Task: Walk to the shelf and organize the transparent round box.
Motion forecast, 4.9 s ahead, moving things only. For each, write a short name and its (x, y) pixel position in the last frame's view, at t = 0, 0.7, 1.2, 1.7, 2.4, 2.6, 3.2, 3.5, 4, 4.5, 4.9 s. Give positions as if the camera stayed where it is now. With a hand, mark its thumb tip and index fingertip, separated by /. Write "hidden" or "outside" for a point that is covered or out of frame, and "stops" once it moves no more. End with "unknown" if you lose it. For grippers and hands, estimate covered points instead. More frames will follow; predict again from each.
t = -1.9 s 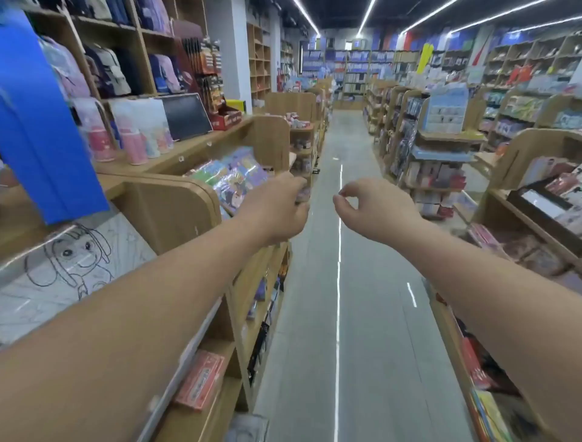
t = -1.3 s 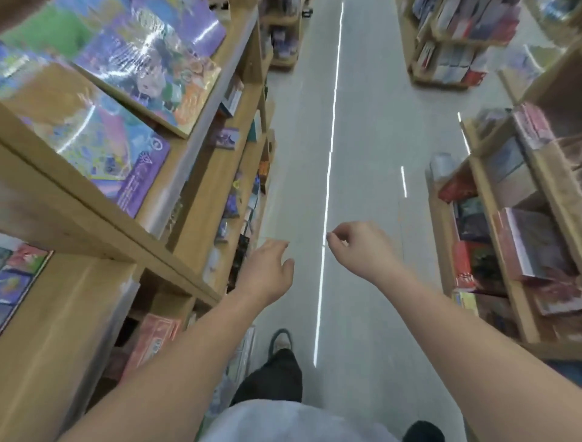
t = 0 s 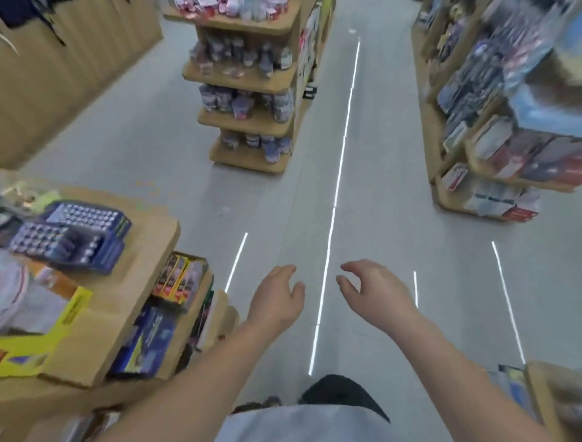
clear round tub of silver clips: hidden (245, 11) (245, 11) (245, 11) (245, 11) (245, 11) outside outside outside outside outside
clear round tub of silver clips: hidden (259, 12) (259, 12) (259, 12) (259, 12) (258, 13) outside outside outside outside outside
left hand: (300, 283)/(291, 268) (242, 96)/(236, 96) (238, 17)/(238, 22) outside outside outside outside outside outside outside outside
right hand: (342, 278)/(342, 267) (262, 75)/(263, 82) (247, 10)/(249, 18) outside (269, 2)/outside (248, 0)/(253, 2) outside outside outside outside outside

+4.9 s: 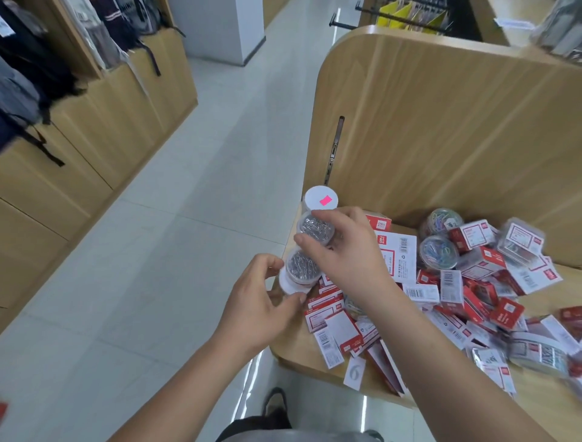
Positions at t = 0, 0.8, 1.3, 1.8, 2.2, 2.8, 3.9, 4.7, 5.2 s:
clear round tub of colored clips: (364, 299) (364, 299) (364, 299) (364, 299) (364, 299) hidden (378, 308) (299, 326) (297, 322)
small red and white box: (328, 347) (328, 347) (301, 346) (280, 332) (283, 320) (285, 311) stops
small red and white box: (344, 331) (343, 328) (337, 329) (327, 346) (313, 345) (315, 346) hidden (325, 343) (325, 343)
slim red and white staple box: hidden hidden hidden hidden hidden hidden (431, 312) (372, 299) (413, 297)
left hand: (304, 293)/(287, 270) (336, 375)/(332, 329) (312, 366)/(307, 330) (290, 355)/(279, 317) (282, 349)/(271, 304) (323, 365)/(305, 330) (387, 322)/(387, 273) (315, 348)/(308, 308) (376, 325)/(379, 303)
right hand: (302, 236)/(314, 211) (353, 373)/(345, 338) (332, 356)/(345, 346) (330, 367)/(338, 359) (319, 363)/(325, 351) (330, 318)/(334, 300) (426, 323)/(442, 314) (365, 317)/(376, 308) (412, 307)/(421, 300)

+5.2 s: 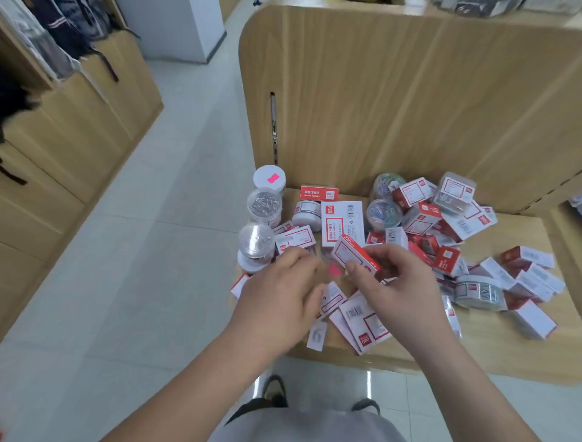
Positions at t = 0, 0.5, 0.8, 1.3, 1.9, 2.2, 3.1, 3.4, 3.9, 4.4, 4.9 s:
slim red and white staple box: (356, 256) (418, 247) (451, 237) outside (547, 226) (535, 224) stops
large red and white box: (342, 223) (344, 221) (360, 203) (546, 217) (532, 219) (527, 217) stops
small red and white box: (533, 319) (533, 319) (533, 319) (533, 319) (533, 319) (533, 319) (542, 334) (554, 312) (553, 283) (454, 257) (313, 263)
bunch of small red and white boxes: (532, 272) (532, 272) (532, 272) (532, 272) (532, 272) (532, 272) (541, 290) (524, 287) (556, 294) (503, 233) (375, 220)
left hand: (321, 285)/(322, 265) (349, 228)/(330, 214) (366, 214)/(361, 190) (551, 225)/(559, 206) (527, 217)/(534, 208) (520, 244)/(527, 240) (521, 337)/(535, 325) (556, 327)/(546, 297) (557, 299)/(551, 262) (477, 270)/(455, 221) (321, 277)/(308, 240)
right hand: (351, 264)/(358, 256) (420, 255)/(425, 246) (457, 243)/(464, 231) outside (543, 229)/(553, 225) (565, 238)/(554, 232) (570, 311)/(556, 267) (537, 307)/(522, 269) (544, 313)/(544, 269) (489, 261)/(501, 211) (354, 240)/(372, 206)

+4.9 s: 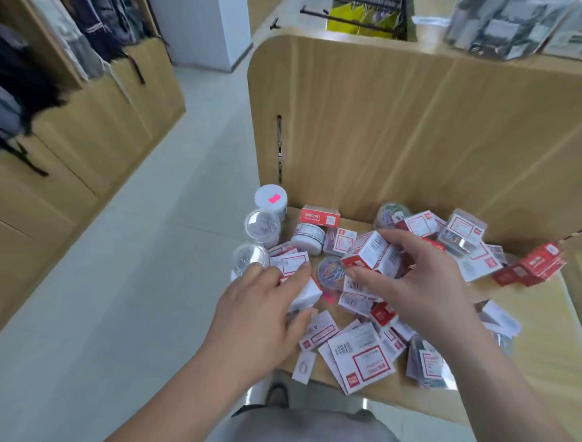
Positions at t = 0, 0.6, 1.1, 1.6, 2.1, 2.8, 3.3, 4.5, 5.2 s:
clear round tub of silver clips: (262, 226) (262, 226) (262, 226) (262, 226) (262, 226) (262, 226) (275, 250) (276, 250) (288, 260)
small red and white box: (305, 293) (319, 310) (326, 325) stops
bunch of small red and white boxes: (374, 255) (374, 257) (315, 261) (305, 283) (351, 235) hidden hidden hidden hidden
bunch of slim red and white staple boxes: hidden hidden hidden hidden hidden hidden hidden (325, 259) (348, 253)
left hand: (312, 310)/(303, 267) (316, 322)/(312, 287) (279, 304)/(230, 251) (264, 300)/(226, 249) (268, 285)/(239, 237) (254, 272)/(249, 251) (280, 249)/(260, 229) (274, 241)/(259, 236) (291, 258)/(276, 231)
right hand: (348, 276)/(370, 242) (353, 277)/(372, 241) (297, 284)/(311, 243) (297, 314)/(296, 266) (336, 253)/(355, 222) (311, 256)/(310, 247) (300, 295)/(290, 269) (320, 273)/(309, 248) (338, 263)/(344, 240)

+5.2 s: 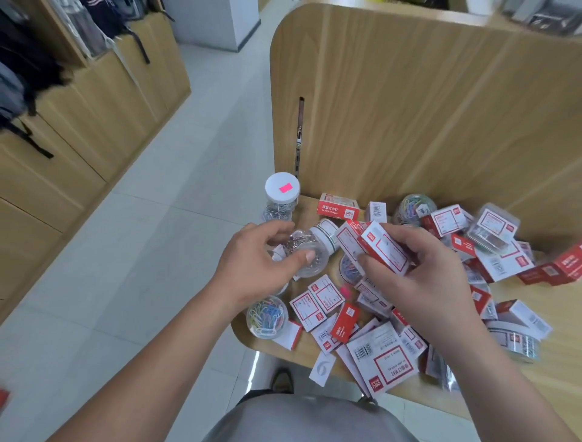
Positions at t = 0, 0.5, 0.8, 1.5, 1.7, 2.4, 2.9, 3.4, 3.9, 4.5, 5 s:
clear round tub of silver clips: (307, 253) (338, 293) stops
clear round jar with white lid: (513, 340) (513, 340) (513, 340) (513, 340) (513, 340) (513, 340) (513, 340) (513, 340) (520, 339) (492, 353) (418, 301)
bunch of slim red and white staple boxes: (375, 248) (406, 253) (391, 244) (370, 235) (375, 237) (371, 246) (491, 246) outside outside outside outside
pair of slim red and white staple boxes: hidden hidden (301, 254) (316, 261) (320, 262) (308, 242) (415, 220) outside (526, 392) stops
small white barcode box: (525, 319) (525, 319) (525, 319) (525, 319) (525, 319) (525, 319) (525, 319) (525, 319) (525, 319) (519, 308) (441, 282)
left hand: (311, 252)/(295, 222) (336, 273)/(314, 279) (286, 230)/(278, 226) (312, 265)/(305, 247) (312, 271)/(307, 246) (306, 247)/(303, 244) (412, 223)/(411, 222) outside (539, 383)/(540, 354) (516, 379)/(516, 346) (433, 294)/(424, 291)
right hand: (363, 259)/(371, 234) (380, 264)/(396, 244) (368, 256)/(378, 231) (355, 252)/(362, 229) (356, 253)/(367, 231) (357, 258)/(367, 237) (442, 254)/(459, 234) outside outside (517, 319)/(531, 318) (435, 291)/(436, 282)

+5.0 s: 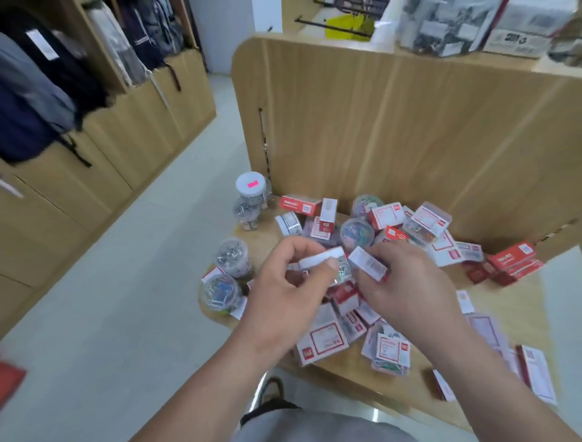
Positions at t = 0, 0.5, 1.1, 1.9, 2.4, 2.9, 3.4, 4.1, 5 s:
clear round tub of silver clips: (234, 257) (234, 257) (221, 241) (216, 220) stops
clear round tub of colored clips: (221, 293) (221, 293) (221, 293) (223, 295) (229, 258) (230, 258) (230, 258) (230, 258) hidden
clear round jar with white lid: (327, 267) (219, 219) (238, 230) (218, 232) stops
small red and white box: (213, 276) (213, 276) (213, 276) (213, 276) (213, 276) (216, 283) (203, 292) (219, 289) (216, 287)
left hand: (334, 259)/(327, 256) (238, 225)/(221, 215) (224, 228)/(232, 223) (228, 319)/(226, 274) (238, 285)/(222, 234) (236, 312)/(224, 278) (203, 300)/(198, 290) (208, 283)/(202, 283) (217, 289)/(219, 274)
right hand: (358, 268)/(364, 264) (246, 240)/(257, 227) (223, 234)/(234, 232) (241, 230)/(247, 237) (239, 243)/(247, 241) (245, 279)/(246, 276) (243, 321)/(238, 304) (249, 295)/(241, 284) (252, 279)/(261, 282)

